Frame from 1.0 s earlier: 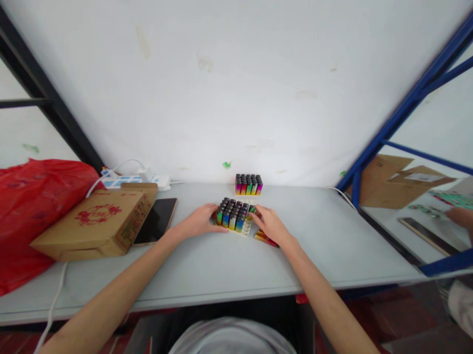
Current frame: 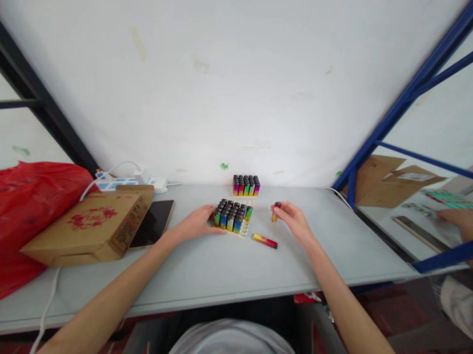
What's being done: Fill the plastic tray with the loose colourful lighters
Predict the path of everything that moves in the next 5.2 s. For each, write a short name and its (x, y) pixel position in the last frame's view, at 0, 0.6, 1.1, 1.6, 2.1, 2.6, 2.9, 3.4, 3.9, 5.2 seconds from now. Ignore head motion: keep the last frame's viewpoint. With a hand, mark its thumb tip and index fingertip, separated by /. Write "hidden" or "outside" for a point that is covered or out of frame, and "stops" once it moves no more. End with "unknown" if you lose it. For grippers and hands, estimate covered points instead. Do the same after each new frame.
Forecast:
red and yellow lighter: (276, 212) (269, 212) (268, 208) (252, 216) (248, 215) stops
red and yellow lighter: (265, 241) (265, 241) (265, 241) (265, 241) (265, 241) (268, 224) (266, 209) (265, 215) (265, 214) (247, 225)
right hand: (273, 209)/(273, 209) (259, 205)/(269, 220) (262, 205)/(261, 213) (251, 213)/(255, 222) (253, 228)/(258, 229) (268, 225)/(269, 224) (267, 200)/(264, 207) (262, 202)/(266, 222) (265, 201)/(262, 219) (244, 223)/(251, 228)

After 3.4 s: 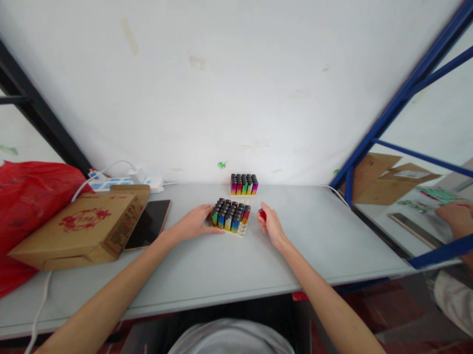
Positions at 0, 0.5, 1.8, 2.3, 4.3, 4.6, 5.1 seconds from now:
plastic tray of blue, green and yellow lighters: (230, 216) (230, 217) (230, 217) (244, 201) (241, 214) stops
plastic tray of pink, purple and green lighters: (244, 185) (244, 185) (244, 185) (244, 185) (241, 192) stops
red and yellow lighter: (263, 214) (263, 213) (245, 224) hidden hidden hidden hidden
left hand: (224, 232)/(217, 218) (224, 232)/(218, 217) (224, 232)/(219, 216) (241, 214)/(234, 197) (226, 186)/(239, 189) (225, 188)/(239, 189) (219, 201)/(221, 196)
right hand: (260, 201)/(264, 221) (263, 200)/(260, 218) (242, 222)/(249, 227) (248, 215)/(253, 199) unknown

